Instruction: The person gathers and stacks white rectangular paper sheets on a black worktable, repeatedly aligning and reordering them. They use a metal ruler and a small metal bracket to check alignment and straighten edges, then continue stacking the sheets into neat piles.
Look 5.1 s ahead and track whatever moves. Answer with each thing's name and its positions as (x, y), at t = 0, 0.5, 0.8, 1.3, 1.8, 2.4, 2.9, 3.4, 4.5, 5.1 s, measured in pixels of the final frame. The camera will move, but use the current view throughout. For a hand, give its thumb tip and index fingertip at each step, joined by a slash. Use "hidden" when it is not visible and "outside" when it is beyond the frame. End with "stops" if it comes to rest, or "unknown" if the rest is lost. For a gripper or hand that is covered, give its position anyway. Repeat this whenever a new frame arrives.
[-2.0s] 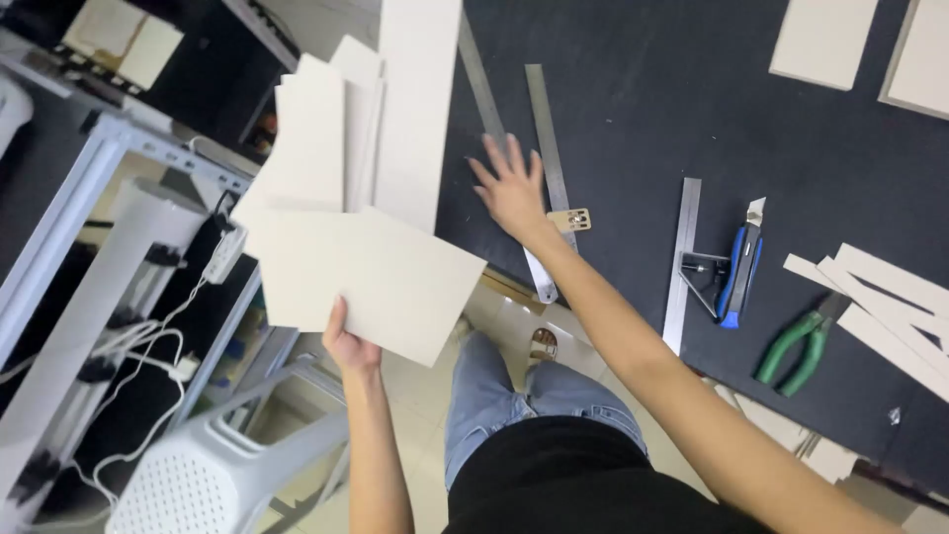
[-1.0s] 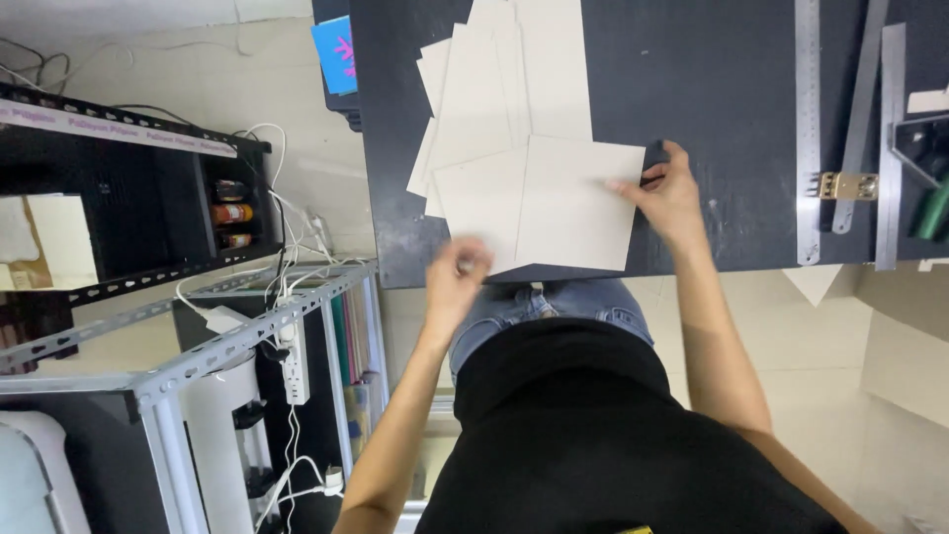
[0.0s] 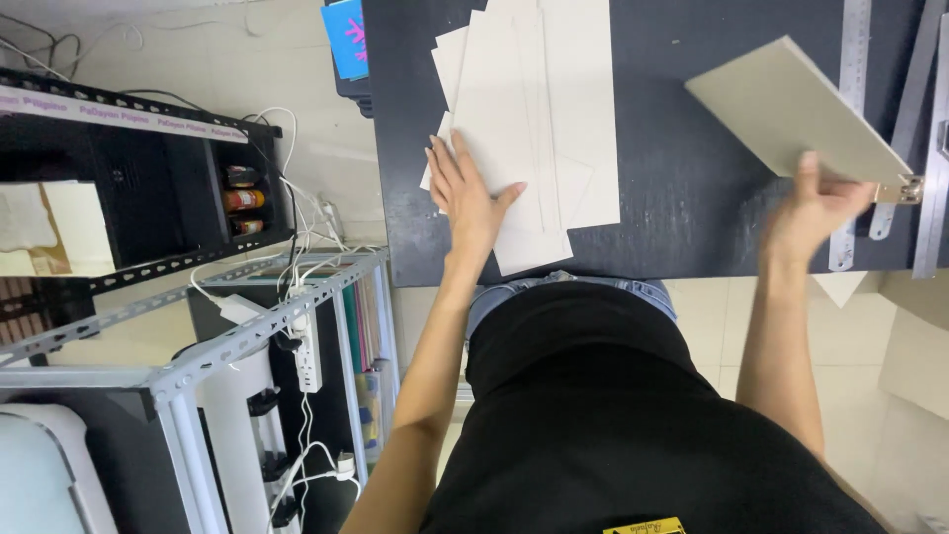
pair of wide white sheets: (793, 116) (764, 110) (702, 79) stops
bunch of long white sheets: (501, 119) (523, 125) (552, 119) (615, 35) (713, 19) (834, 2) stops
narrow white rectangular sheet: hidden hidden hidden (548, 154) (559, 189) (580, 172) (770, 110) (838, 92) hidden hidden
white rectangular sheet: hidden (450, 165) (450, 165) (450, 165) (450, 165) (450, 165) (505, 167) (723, 91) (760, 124) (760, 124)
pair of long white sheets: (448, 62) (448, 62) (448, 62) (448, 62) (448, 62) (448, 62) (448, 62) (520, 119) (479, 73) (511, 73)
left hand: (524, 185)/(451, 134) (515, 185)/(457, 145) (527, 182)/(497, 146) (496, 145)/(450, 111) (558, 220)/(530, 140) (547, 193)/(541, 181) (452, 179)/(415, 165) (486, 133)/(463, 114) (442, 148)/(431, 139) (455, 147)/(444, 128)
right hand: (809, 151)/(859, 145) (686, 147)/(732, 111) (566, 142)/(572, 118) (637, 75)/(657, 63) (748, 37)/outside (769, 140)/(799, 118) (784, 152)/(836, 132) (722, 131)/(757, 101) (529, 145)/(523, 138) (555, 126)/(544, 98)

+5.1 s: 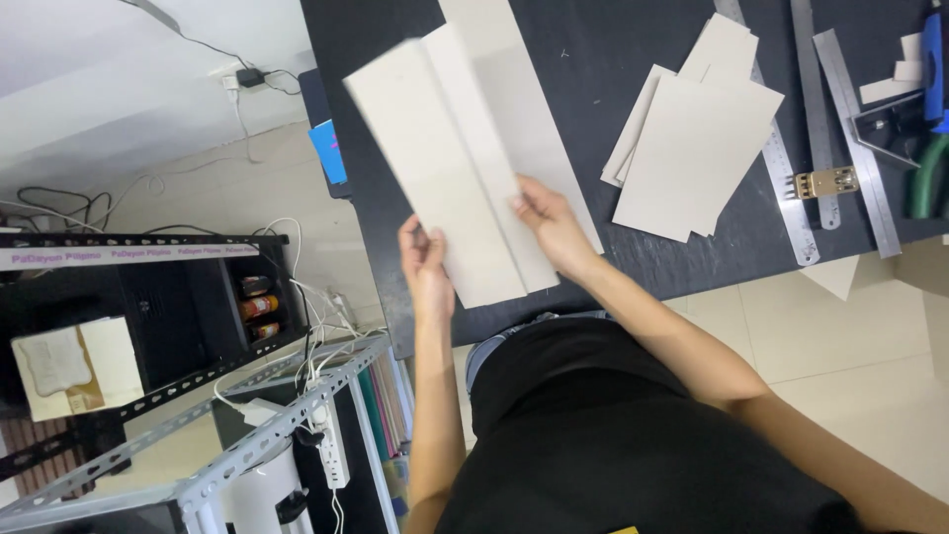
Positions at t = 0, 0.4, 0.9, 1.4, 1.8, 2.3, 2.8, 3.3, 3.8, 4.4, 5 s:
pair of wide white sheets: (632, 131) (632, 131) (632, 131) (632, 131) (632, 131) (603, 118) hidden hidden hidden hidden hidden
bunch of long white sheets: (721, 52) (721, 52) (721, 52) (721, 52) (721, 52) (683, 56) (540, 126) (512, 157) hidden hidden hidden
white rectangular sheet: (694, 157) (694, 157) (694, 157) (694, 157) (688, 158) (637, 139) (552, 229) (526, 237) (588, 265) (575, 251) (538, 246)
pair of long white sheets: (449, 171) (458, 189) (460, 121) (445, 122) (497, 204) (499, 200) (487, 171) (444, 157) (506, 272) hidden hidden
very long white strip: (519, 96) (508, 98) outside outside (461, 122) (460, 103) (463, 107) (393, 131) (444, 254) (428, 248) (414, 253)
left hand: (434, 229)/(422, 215) (454, 236)/(439, 219) (481, 202)/(440, 175) (490, 194)/(455, 166) (508, 249)/(486, 243) (500, 254)/(480, 249) (478, 242)/(478, 241) (517, 257)/(511, 246) (575, 339)/(573, 330) (588, 285)/(579, 244) (571, 288)/(528, 258)
right hand: (511, 196)/(497, 176) (542, 222)/(571, 172) (513, 203)/(520, 180) (515, 196)/(522, 176) (698, 174)/(756, 192) (662, 158)/(725, 172) (578, 249)/(597, 197) (592, 288)/(602, 238) (632, 289)/(639, 268) (614, 271)/(642, 240) (624, 283)/(651, 227)

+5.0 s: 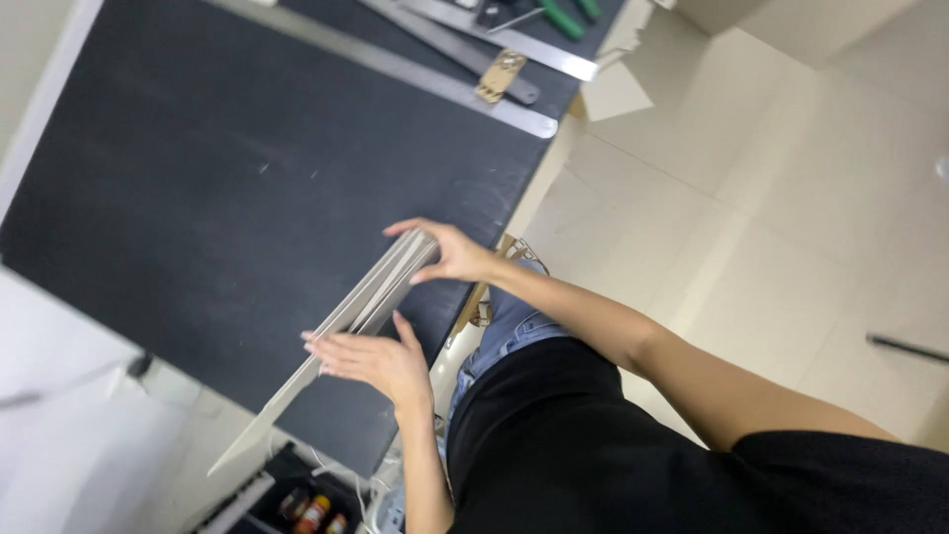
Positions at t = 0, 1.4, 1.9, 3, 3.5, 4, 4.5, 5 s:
white rectangular sheet: (389, 294) (473, 234) (464, 217) stops
very long white strip: (289, 393) (283, 227) stops
large pile of white offcuts: hidden (607, 38) (607, 38) (584, 43) outside (718, 52) outside (513, 100)
bunch of narrow white strips: hidden hidden hidden hidden hidden (687, 45) (868, 40) (506, 117)
left hand: (398, 316)/(331, 333) (616, 282)/(593, 271) (645, 165)/(633, 161) (635, 250)/(608, 250) (648, 171)/(632, 176) (739, 79)/(663, 93) (841, 106)/(783, 87) (516, 214)/(463, 219)
right hand: (406, 285)/(389, 231) (524, 235)/(520, 235) (666, 21)/(659, 19) outside outside (779, 63)/(794, 75) outside (644, 104)/(618, 107)

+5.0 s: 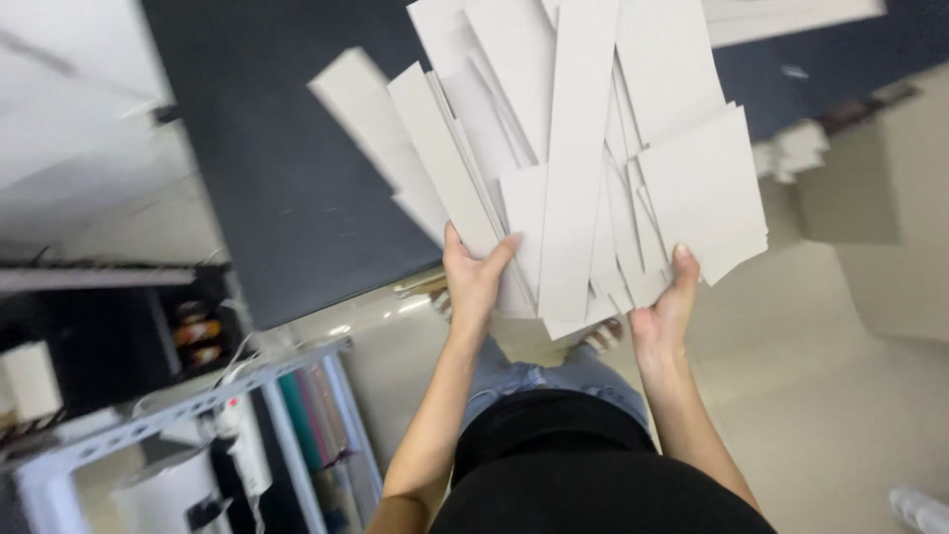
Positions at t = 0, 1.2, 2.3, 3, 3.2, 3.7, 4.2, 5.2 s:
large pile of white offcuts: (593, 156) (261, 82) stops
bunch of narrow white strips: (575, 163) (280, 162) (262, 186) (275, 199) (275, 199) (272, 190) (323, 104) outside
bunch of small white cards: hidden hidden (310, 209) (339, 229) (341, 225) (346, 230) (373, 169) (460, 1)
left hand: (520, 239)/(482, 210) (311, 200)/(286, 184) (291, 207)/(265, 213) (288, 217)/(294, 207) (288, 213)/(297, 203) (293, 218)/(299, 207) (325, 147)/(291, 120) (456, 15)/outside
right hand: (684, 241)/(670, 228) (324, 178)/(337, 173) (312, 193)/(328, 118) (317, 174)/(337, 108) (320, 171)/(339, 122) (271, 154)/(305, 148) (368, 142)/(384, 108) (454, 17)/outside

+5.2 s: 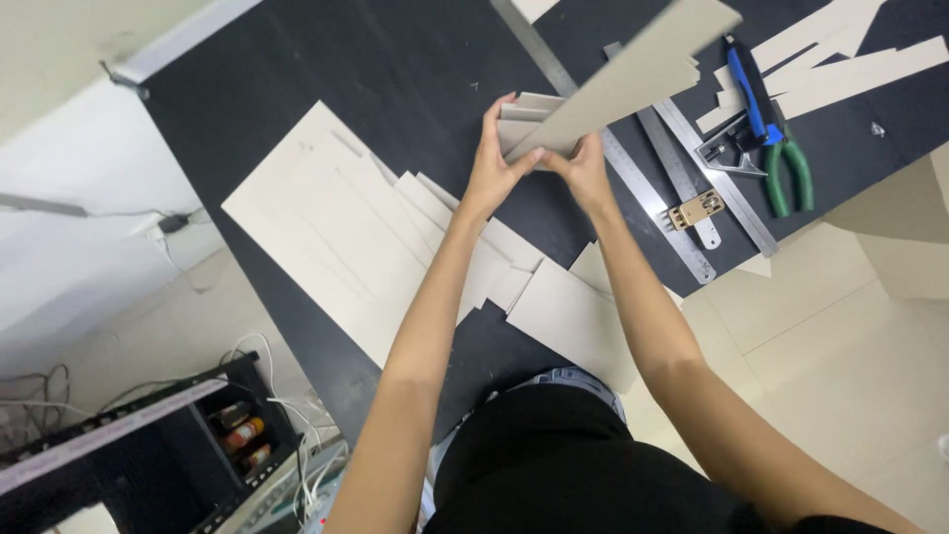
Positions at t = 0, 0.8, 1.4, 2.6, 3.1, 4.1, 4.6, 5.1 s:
bunch of narrow white strips: (623, 82) (629, 105) (755, 80) (578, 116) (583, 147) stops
bunch of small white cards: (526, 122) (526, 153) (542, 130) (508, 126) (519, 110) (516, 144) (551, 189) (615, 321)
left hand: (542, 149)/(508, 94) (543, 153)/(517, 134) (519, 135)/(513, 122) (471, 119)/(475, 115) (499, 132)/(483, 116) (505, 153)/(485, 131) (550, 214)/(537, 168) (519, 323)/(523, 289)
right hand: (537, 149)/(557, 110) (568, 108)/(612, 98) (717, 49)/(803, 48) (562, 114)/(590, 68) (549, 54)/(541, 62) (521, 148)/(530, 116) (588, 216)/(553, 231) (659, 350)/(673, 330)

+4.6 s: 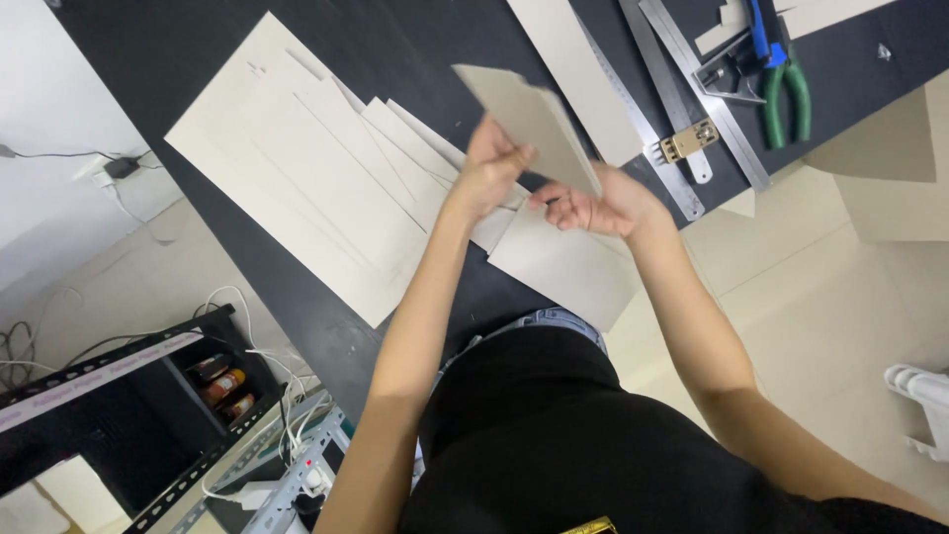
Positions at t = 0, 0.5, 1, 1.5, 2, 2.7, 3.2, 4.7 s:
bunch of small white cards: (534, 126) (596, 269) (597, 277) (581, 283) stops
left hand: (532, 152)/(519, 101) (499, 270)/(503, 234) (538, 310)/(534, 259) (414, 340)/(398, 318) (397, 323)/(382, 302) (392, 173)/(336, 141) (390, 186)/(330, 151) (387, 184)/(329, 151)
right hand: (573, 152)/(535, 171) (640, 296)/(655, 275) (633, 303)/(664, 274) (526, 243)/(522, 218) (478, 248)/(468, 231) (657, 276)/(658, 261) (602, 370)/(602, 359) (583, 336)/(581, 326)

